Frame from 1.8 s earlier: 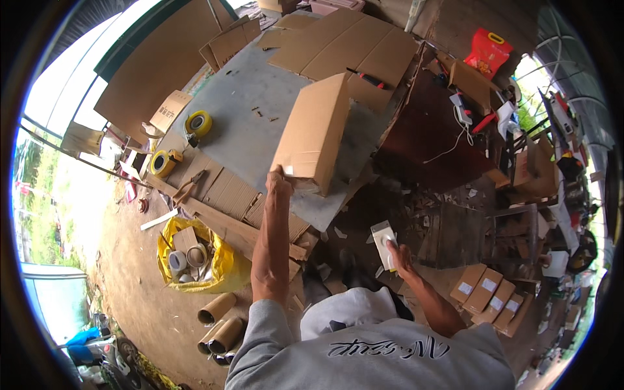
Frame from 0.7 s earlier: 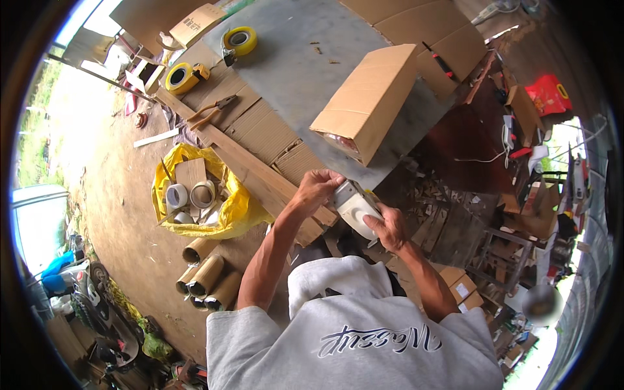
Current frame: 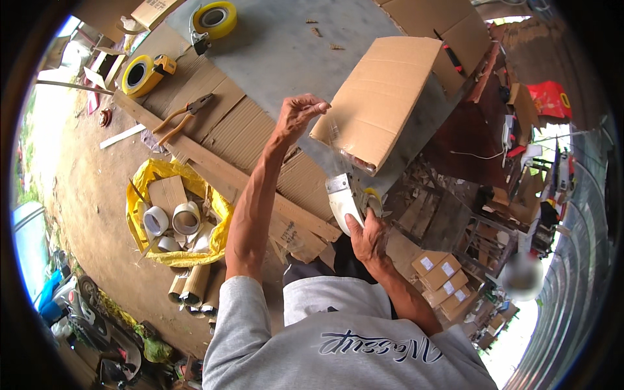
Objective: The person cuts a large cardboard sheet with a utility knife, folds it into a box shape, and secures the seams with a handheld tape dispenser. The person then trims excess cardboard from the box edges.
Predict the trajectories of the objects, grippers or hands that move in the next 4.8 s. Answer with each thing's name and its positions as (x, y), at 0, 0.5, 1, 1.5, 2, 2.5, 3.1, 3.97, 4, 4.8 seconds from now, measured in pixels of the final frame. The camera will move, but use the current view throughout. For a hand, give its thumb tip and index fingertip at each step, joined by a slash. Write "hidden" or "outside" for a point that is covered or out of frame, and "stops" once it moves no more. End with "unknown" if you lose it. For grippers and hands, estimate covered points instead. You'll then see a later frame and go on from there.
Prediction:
folded brown cardboard box: (377, 101) (381, 99) (395, 100) (405, 101) (388, 97) (372, 95) (411, 116) (402, 99) stops
white handheld tape dispenser: (348, 203) (351, 203) (368, 208) (414, 169) (444, 160) (407, 197) (449, 192) (426, 201) (425, 199) (393, 167)
left hand: (325, 106)/(326, 109) (335, 101)/(333, 85) (371, 158)/(372, 102) (377, 159)/(376, 103) (369, 146)/(361, 106) (313, 110)/(312, 111) (364, 154)/(360, 149) (408, 170)/(407, 176) (405, 168)/(404, 175) (350, 98)/(344, 98)
right hand: (345, 217)/(360, 216) (347, 217)/(361, 213) (355, 224)/(367, 221) (400, 177)/(411, 177) (434, 152)/(437, 160) (414, 199)/(413, 204) (460, 201)/(447, 197) (443, 206)/(430, 203) (441, 205)/(428, 202) (407, 167)/(397, 174)

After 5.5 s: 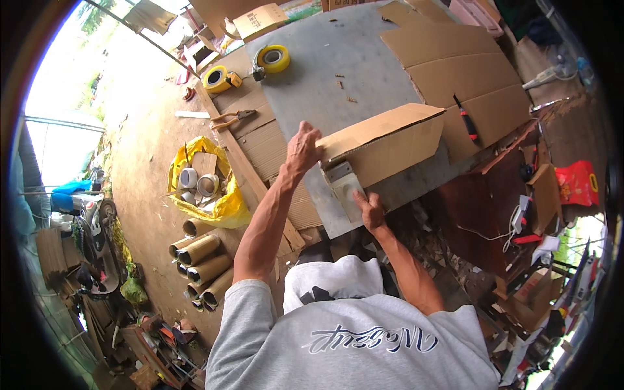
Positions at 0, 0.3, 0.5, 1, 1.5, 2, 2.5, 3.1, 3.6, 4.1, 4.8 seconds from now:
folded brown cardboard box: (383, 142) (385, 145) (386, 144) (395, 152) (393, 151) (373, 129) (366, 124) (392, 151) (386, 145) (356, 110) (393, 145)
white handheld tape dispenser: (347, 189) (349, 194) (350, 199) (348, 214) (367, 241) (356, 215) (338, 188) (345, 213) (366, 237) (339, 183) (351, 203)
left hand: (323, 147)/(322, 145) (340, 155)/(338, 147) (349, 159)/(341, 148) (360, 160)/(343, 157) (356, 144)/(342, 149) (333, 106)/(310, 119) (327, 110)/(317, 110) (354, 154)/(346, 140) (346, 136)/(338, 134) (310, 85)/(296, 100) (358, 161)/(352, 144)
right hand: (355, 192)/(353, 201) (353, 193)/(349, 196) (353, 197)/(347, 195) (356, 218)/(353, 218) (375, 244)/(372, 250) (363, 221)/(364, 226) (346, 194)/(342, 196) (352, 215)/(350, 216) (371, 240)/(372, 245) (348, 186)/(345, 186) (357, 203)/(354, 205)

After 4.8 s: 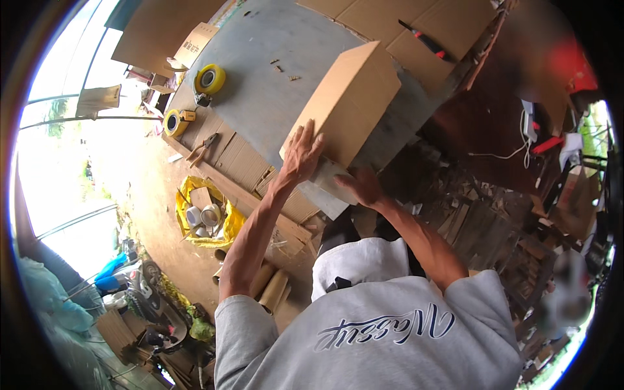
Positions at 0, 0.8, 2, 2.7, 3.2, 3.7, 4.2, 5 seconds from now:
folded brown cardboard box: (345, 105) (337, 107) (296, 89) (325, 97) stops
white handheld tape dispenser: (333, 180) (364, 204) (296, 156) (332, 176) (355, 188) (374, 187) (358, 134) (351, 122)
left hand: (319, 137)/(309, 122) (290, 113)/(284, 123) (270, 127)/(260, 116) (302, 167)/(311, 148) (329, 178)/(335, 167) (354, 161)/(360, 166) (329, 110)/(330, 109) (303, 86)/(306, 83)
right hand: (338, 179)/(339, 181) (368, 204)/(380, 215) (299, 155)/(312, 160) (333, 177)/(352, 183) (351, 181)/(367, 184) (383, 195)/(388, 194) (373, 142)/(380, 146) (358, 129)/(359, 127)

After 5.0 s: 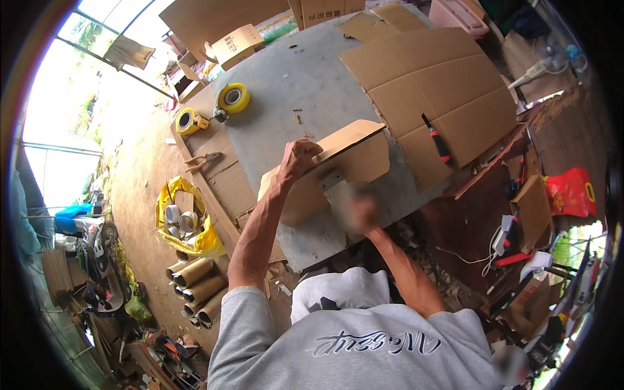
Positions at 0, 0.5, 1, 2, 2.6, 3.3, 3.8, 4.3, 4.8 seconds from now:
folded brown cardboard box: (327, 170) (327, 169) (339, 192) (319, 176) (320, 183) (328, 199) (310, 172) (322, 183) (328, 203)
white handheld tape dispenser: (340, 195) (337, 196) (351, 228) (354, 237) (336, 221) (355, 250) (353, 243) (337, 224) (341, 246)
left hand: (312, 150)/(315, 148) (313, 179)/(325, 151) (320, 205)/(323, 181) (291, 161)/(294, 134) (293, 166)/(291, 166) (300, 201)/(298, 190) (269, 146)/(264, 159) (285, 171)/(282, 171) (303, 211)/(297, 199)
right hand: (344, 203)/(346, 201) (344, 197)/(348, 208) (360, 230)/(359, 234) (360, 235)/(359, 240) (344, 220)/(348, 232) (362, 251)/(360, 254) (357, 239)/(359, 247) (343, 221)/(346, 233) (351, 247)/(350, 250)

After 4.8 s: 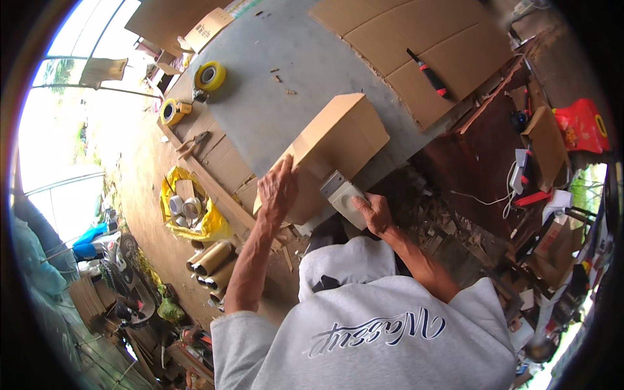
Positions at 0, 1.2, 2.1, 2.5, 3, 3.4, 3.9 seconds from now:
folded brown cardboard box: (324, 156) (283, 119) (320, 152) stops
white handheld tape dispenser: (345, 199) (304, 157) (337, 189) (344, 189) (337, 182) (332, 190) (337, 193)
left hand: (297, 168)/(289, 156) (244, 107)/(246, 115) (287, 171)/(298, 149) (311, 179)/(321, 156) (310, 171)/(319, 152) (305, 177)/(314, 157) (317, 180)/(326, 170)
right hand: (355, 198)/(357, 202) (310, 154)/(319, 167) (340, 185)/(350, 197) (335, 176)/(353, 191) (328, 176)/(335, 177) (321, 181)/(330, 185) (320, 181)/(320, 182)

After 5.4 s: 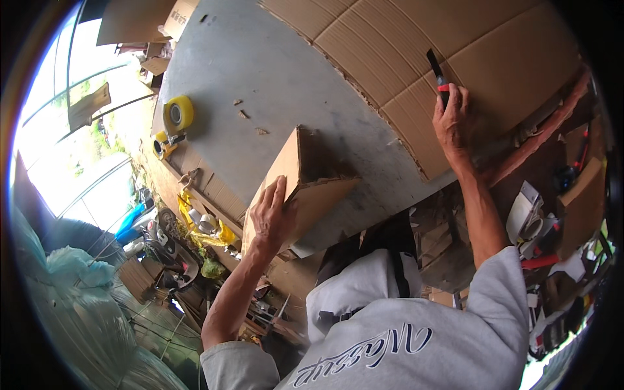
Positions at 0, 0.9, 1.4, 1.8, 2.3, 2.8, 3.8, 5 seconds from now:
folded brown cardboard box: (297, 190) (278, 215) (280, 208) (279, 209) (281, 208) (282, 211) (291, 194) (290, 186)
red and black utility knife: (442, 86) (313, 207) (291, 220) (291, 216) (296, 213) (399, 171) (327, 218) (368, 187)
left hand: (293, 201)/(284, 177) (303, 181)/(292, 174) (308, 177)/(297, 172) (306, 178)/(296, 172) (305, 177)/(297, 169) (300, 184)/(291, 174) (243, 230)/(241, 218) (261, 236)/(257, 227)
right hand: (439, 96)/(450, 84) (339, 191)/(340, 179) (320, 196)/(327, 189) (320, 194)/(329, 186) (323, 192)/(331, 182) (392, 145)/(406, 143) (335, 199)/(348, 187) (364, 173)/(371, 162)

